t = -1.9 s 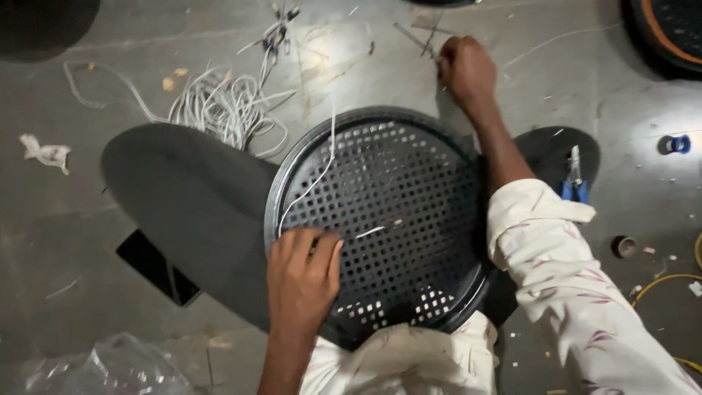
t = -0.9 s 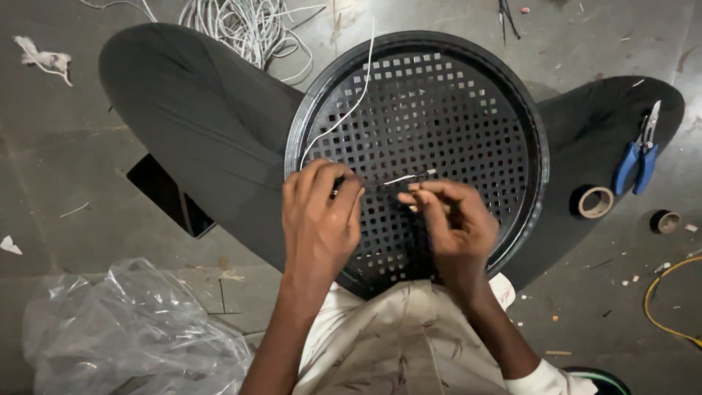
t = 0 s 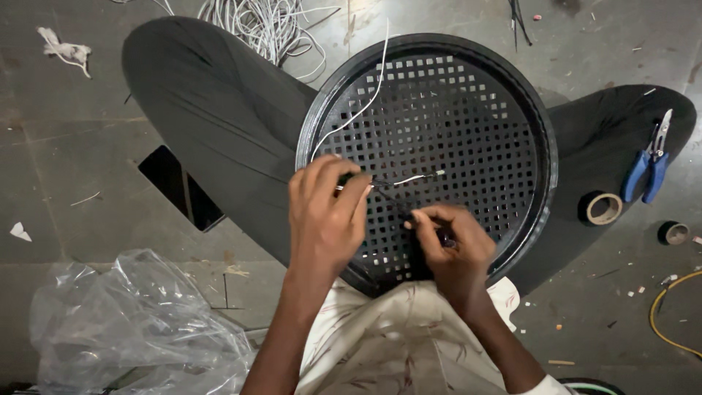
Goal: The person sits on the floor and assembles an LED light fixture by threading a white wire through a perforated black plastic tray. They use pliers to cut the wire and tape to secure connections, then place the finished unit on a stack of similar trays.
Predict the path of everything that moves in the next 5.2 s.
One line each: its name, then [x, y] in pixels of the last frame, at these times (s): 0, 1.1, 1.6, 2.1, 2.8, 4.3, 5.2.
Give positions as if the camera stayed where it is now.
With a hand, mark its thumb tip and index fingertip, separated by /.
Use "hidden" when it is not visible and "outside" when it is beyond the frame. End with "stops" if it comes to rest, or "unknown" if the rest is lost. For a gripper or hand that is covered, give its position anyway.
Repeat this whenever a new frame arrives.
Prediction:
black zip tie: [395, 204] [390, 207] [389, 207] [388, 204] [384, 187] [388, 170] [391, 171]
left hand: [366, 191]/[368, 178] [319, 228]/[327, 185] [326, 225]/[348, 206] [326, 221]/[350, 203] [303, 228]/[286, 219] [373, 170]/[383, 159] [371, 174]/[386, 163]
right hand: [420, 214]/[428, 211] [400, 234]/[411, 235] [401, 233]/[412, 234] [398, 233]/[406, 234] [385, 208]/[399, 210] [390, 180]/[410, 168] [392, 179]/[409, 169]

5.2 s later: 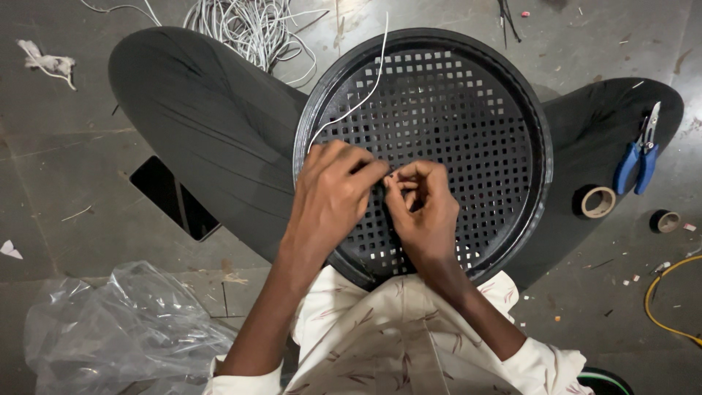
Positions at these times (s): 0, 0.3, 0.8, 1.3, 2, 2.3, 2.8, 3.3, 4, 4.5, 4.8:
black zip tie: [387, 173] [386, 175] [383, 174] [385, 186] [385, 182] [382, 181] [378, 187] [375, 180] [372, 183] [372, 166] [378, 175]
left hand: [368, 178]/[381, 166] [369, 178]/[383, 164] [377, 177]/[380, 165] [380, 192]/[379, 183] [368, 189]/[377, 173] [368, 191]/[376, 176] [366, 183]/[365, 171] [366, 182]/[364, 173] [362, 182]/[358, 173] stops
right hand: [388, 182]/[405, 170] [388, 182]/[395, 172] [391, 180]/[392, 171] [395, 186]/[396, 183] [385, 199]/[400, 173] [389, 190]/[391, 180] [382, 215]/[384, 200] [387, 198]/[388, 187] [382, 176]/[383, 168] [383, 155]/[382, 150] [427, 163]/[425, 154]

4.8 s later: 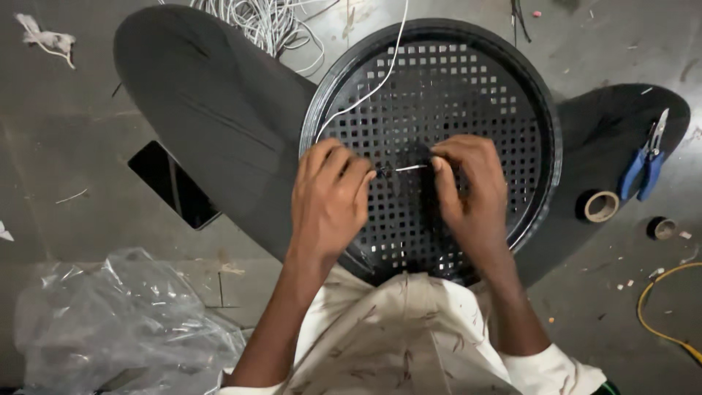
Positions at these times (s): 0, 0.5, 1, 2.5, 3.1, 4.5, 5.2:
black perforated round tray: [431, 151] [431, 151] [431, 151] [412, 160] [411, 160] [410, 160] [416, 155]
black zip tie: hidden hidden hidden [358, 139] [359, 139] [330, 140] [328, 152]
left hand: [369, 175]/[366, 168] [335, 182]/[328, 171] [337, 180]/[320, 159] [315, 195]/[298, 170] [314, 197]/[298, 171] [317, 206]/[296, 178] [329, 169]/[319, 160]
right hand: [439, 161]/[439, 151] [418, 151]/[412, 135] [553, 5]/outside [384, 138]/[368, 116] [389, 136]/[366, 120] [339, 133]/[327, 120] [341, 160]/[338, 133]

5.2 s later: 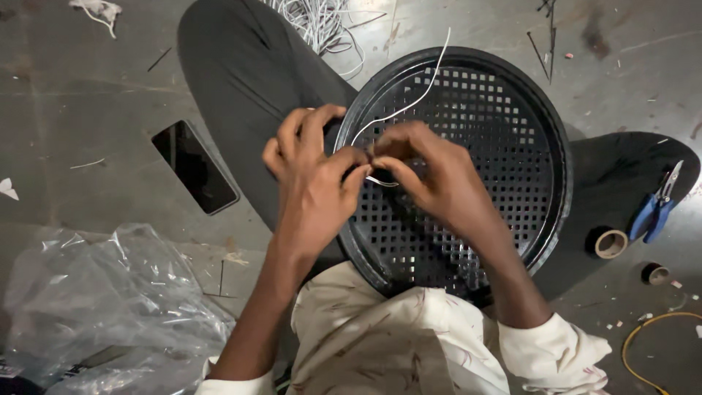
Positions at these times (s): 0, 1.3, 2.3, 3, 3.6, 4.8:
black zip tie: [371, 157] [365, 174] [371, 168] [375, 170] [374, 174] [371, 177]
left hand: [367, 173]/[360, 163] [360, 172]/[357, 164] [356, 178]/[362, 167] [358, 186]/[367, 172] [367, 189]/[364, 176] [363, 191]/[357, 185]
right hand: [382, 166]/[384, 140] [372, 201]/[366, 184] [375, 182]/[396, 168] [379, 183]/[386, 164] [384, 178]/[385, 155] [376, 187]/[378, 181]

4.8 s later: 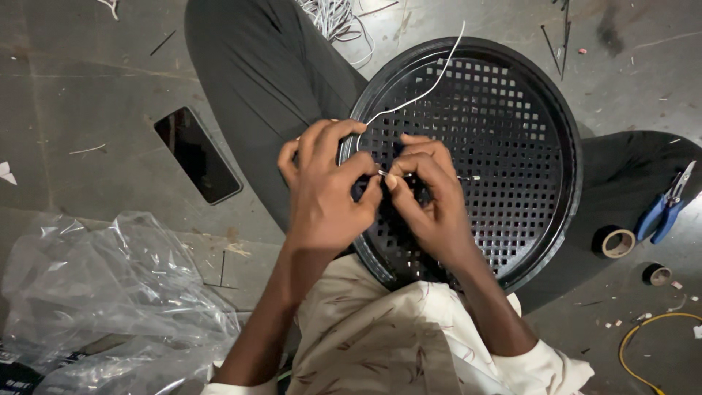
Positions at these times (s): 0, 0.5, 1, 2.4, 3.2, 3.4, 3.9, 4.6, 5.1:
blue-handled pliers: [669, 202] [669, 202] [669, 202] [669, 202] [669, 202] [669, 202] [669, 202] [674, 205] outside
black zip tie: [384, 170] [379, 169] [377, 171] [374, 180] [372, 175] [370, 178] [378, 175] hidden hidden
left hand: [376, 184]/[369, 178] [374, 181]/[370, 176] [367, 179]/[368, 163] [364, 181]/[364, 169] [364, 178]/[359, 169] [363, 178]/[358, 171] [363, 176]/[362, 172] [381, 175]/[379, 168] [384, 170]/[382, 167]
right hand: [388, 181]/[391, 175] [387, 187]/[393, 165] [386, 175]/[391, 167] [383, 198]/[387, 174] [395, 177]/[386, 161] [391, 191]/[385, 175] [420, 174]/[409, 166] [644, 216]/[690, 215] outside/[701, 214]

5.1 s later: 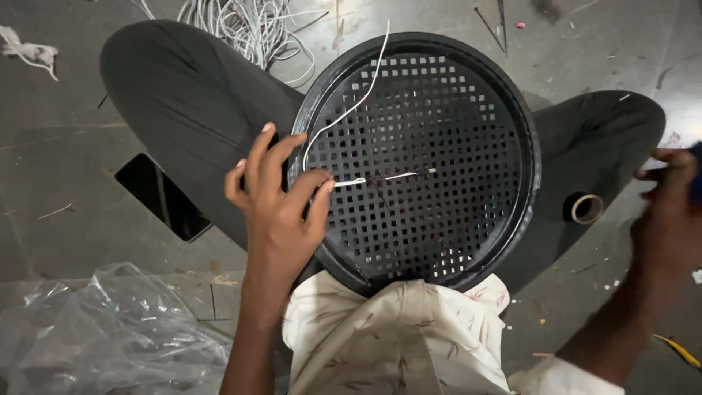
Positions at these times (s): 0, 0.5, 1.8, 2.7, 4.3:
blue-handled pliers: [693, 170] [361, 242] [384, 214] [378, 206] [525, 186]
left hand: [328, 184]/[325, 181] [315, 182]/[316, 177] [374, 204]/[374, 180] [357, 200]/[360, 199] [420, 133]/[422, 126]
right hand: [671, 165]/[656, 167] [366, 244]/[346, 253] [394, 205]/[380, 233] [398, 196]/[375, 220] [523, 187]/[485, 182]

